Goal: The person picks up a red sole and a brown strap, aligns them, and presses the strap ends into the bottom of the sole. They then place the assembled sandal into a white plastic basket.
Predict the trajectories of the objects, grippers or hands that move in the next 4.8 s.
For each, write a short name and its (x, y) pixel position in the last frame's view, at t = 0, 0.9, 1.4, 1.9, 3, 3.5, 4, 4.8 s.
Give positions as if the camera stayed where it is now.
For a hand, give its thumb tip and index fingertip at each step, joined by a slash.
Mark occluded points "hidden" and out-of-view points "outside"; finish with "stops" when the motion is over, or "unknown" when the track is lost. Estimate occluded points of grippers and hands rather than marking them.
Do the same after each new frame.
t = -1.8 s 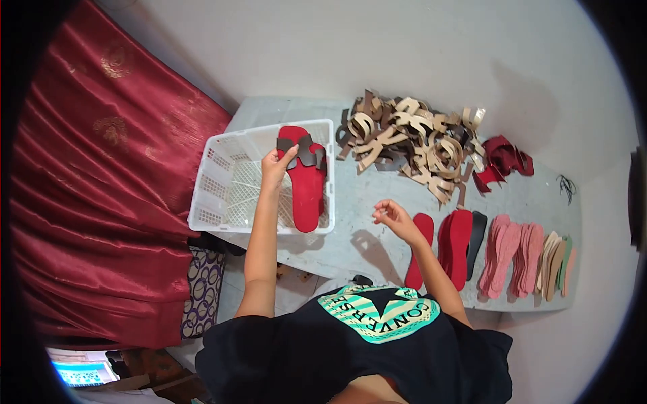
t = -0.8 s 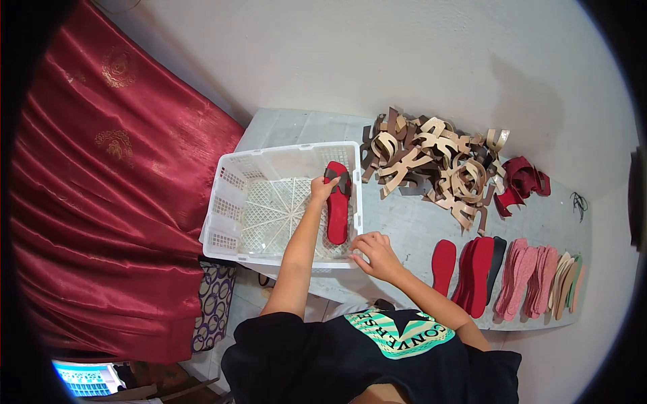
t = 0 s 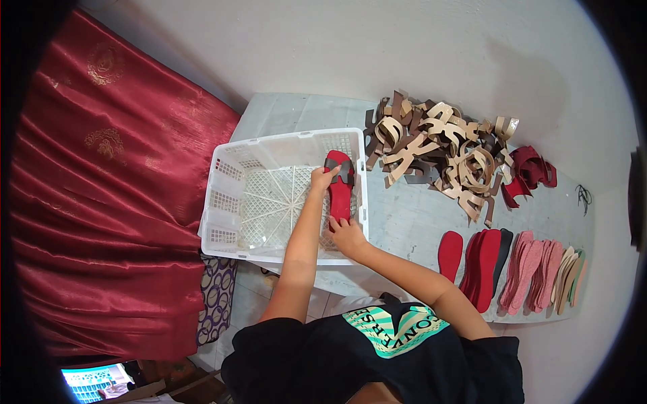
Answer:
left hand: (339, 168)/(337, 170) (341, 169)/(332, 170) (341, 170)/(322, 172) (324, 177)/(332, 193) (339, 193)/(347, 194) (347, 200)/(346, 195) (388, 215)/(370, 191) (439, 276)/(434, 269)
right hand: (336, 237)/(333, 228) (337, 240)/(332, 229) (335, 240)/(328, 227) (336, 234)/(333, 217) (354, 220)/(368, 194) (353, 222)/(368, 194) (403, 222)/(412, 203) (452, 285)/(465, 274)

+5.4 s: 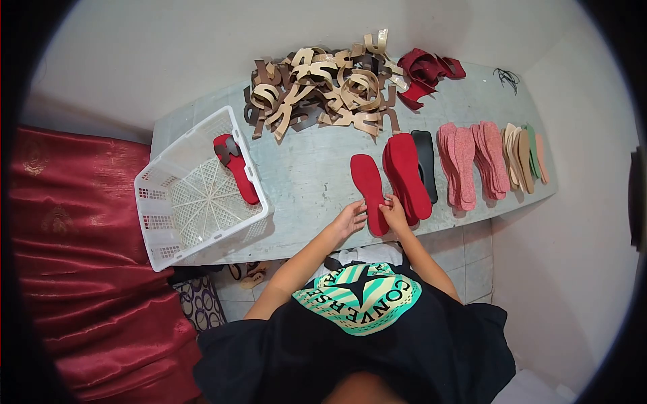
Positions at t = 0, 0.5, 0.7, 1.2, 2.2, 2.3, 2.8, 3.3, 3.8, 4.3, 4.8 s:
red sole: (371, 195) (353, 180) (330, 165) (263, 141) (262, 140) (263, 140) (263, 141) (275, 145) (310, 153) (316, 178) (318, 189)
dark brown H-shaped strap: hidden hidden hidden (302, 117) (306, 116) (307, 119) (305, 129) (331, 106) (302, 124) (307, 156) (304, 170)
left hand: (362, 201)/(366, 203) (347, 190)/(355, 189) (331, 180)/(334, 178) (272, 152)/(270, 146) (266, 148)/(269, 141) (266, 148)/(268, 142) (265, 149)/(268, 141) (280, 155)/(277, 142) (315, 166)/(312, 150) (306, 182)/(311, 172) (299, 190)/(315, 190)
right hand: (379, 205)/(385, 193) (362, 195)/(363, 185) (343, 184)/(344, 170) (316, 146)/(311, 138) (318, 130)/(309, 108) (317, 131)/(306, 110) (312, 133)/(307, 126) (345, 110)/(347, 106) (331, 123)/(327, 115) (330, 162)/(331, 159) (328, 176)/(328, 172)

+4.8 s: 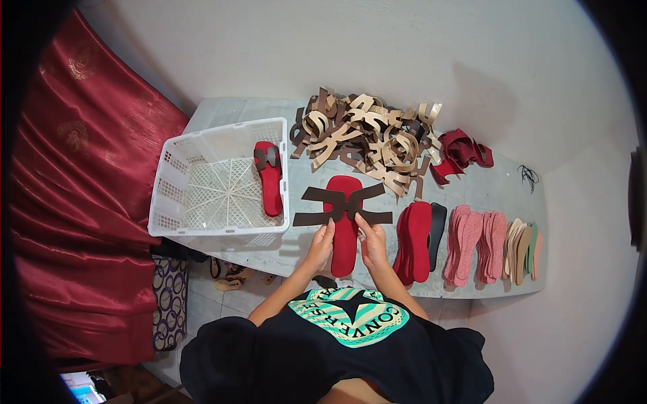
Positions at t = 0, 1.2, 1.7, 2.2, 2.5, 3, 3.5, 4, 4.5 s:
left hand: (329, 220)/(342, 225) (314, 212)/(341, 217) (338, 215)/(341, 212) (338, 216)/(341, 212) (339, 217)/(340, 212) (329, 206)/(344, 207) (326, 206)/(348, 210) (330, 205)/(346, 202) (335, 206)/(352, 207)
right hand: (358, 218)/(359, 214) (352, 224)/(353, 216) (352, 225)/(351, 218) (355, 223)/(355, 219) (351, 225)/(352, 220) (351, 224)/(354, 222) (364, 216)/(366, 217) (345, 216)/(352, 194) (351, 223)/(353, 200)

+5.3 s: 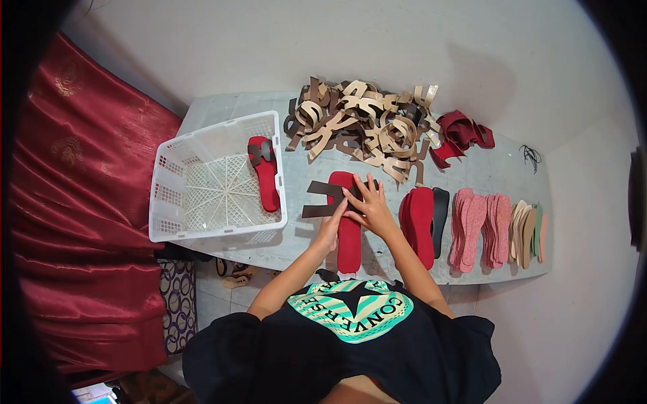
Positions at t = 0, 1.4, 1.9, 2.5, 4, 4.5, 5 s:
red sole: (348, 220) (345, 206) (364, 190) (356, 207) (338, 228) stops
dark brown H-shaped strap: (344, 200) (341, 200) (361, 181) (360, 193) (341, 211) (341, 216) (339, 218)
left hand: (341, 200)/(348, 196) (357, 244)/(344, 200) (357, 233)/(352, 197) (323, 194)/(336, 204) (329, 209)/(330, 205) (329, 214)/(329, 210) (327, 215)/(328, 211)
right hand: (347, 216)/(343, 191) (346, 233)/(343, 204) (361, 203)/(368, 189) (365, 206)/(359, 204) (346, 220)/(342, 219) (346, 225)/(342, 226) (350, 224)/(350, 221)

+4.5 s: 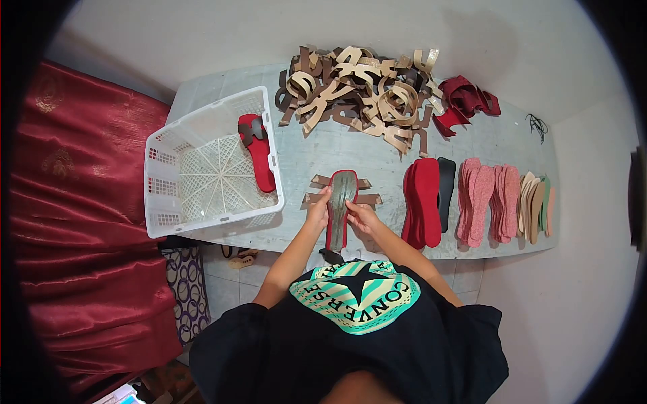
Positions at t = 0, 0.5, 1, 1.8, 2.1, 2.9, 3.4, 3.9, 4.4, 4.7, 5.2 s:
left hand: (329, 190)/(329, 185) (327, 191)/(328, 187) (328, 190)/(330, 188) (330, 192)/(323, 190) (332, 194)/(320, 187) (333, 205)/(334, 196) (338, 208)/(336, 199) (341, 211)/(338, 200) (340, 217)/(337, 199) stops
right hand: (347, 201)/(343, 202) (351, 199)/(351, 196) (351, 199)/(351, 194) (350, 199)/(351, 193) (350, 199)/(351, 193) (349, 198)/(352, 196) (350, 197)/(351, 197) (350, 197)/(352, 195) (358, 195)/(353, 195) (366, 199)/(361, 207) (368, 196)/(365, 204)

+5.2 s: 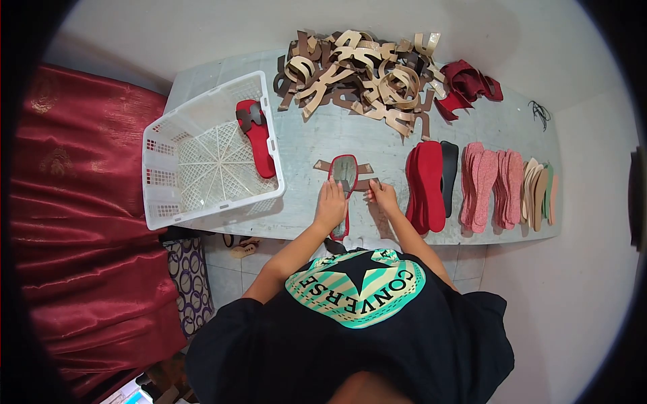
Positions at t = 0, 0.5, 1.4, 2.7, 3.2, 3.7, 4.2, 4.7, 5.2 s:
left hand: (346, 201)/(339, 183) (346, 200)/(338, 183) (345, 202)/(340, 184) (339, 196)/(336, 185) (337, 178)/(331, 182) (336, 178)/(330, 183) (337, 179)/(322, 175) (336, 180)/(321, 176) (336, 179)/(316, 170)
right hand: (370, 180)/(367, 189) (369, 184)/(370, 195) (345, 181)/(351, 184) (348, 201)/(346, 188) (351, 203)/(347, 186) (353, 206)/(346, 186) (348, 197)/(344, 183) (345, 182)/(343, 173) (344, 183)/(342, 166)

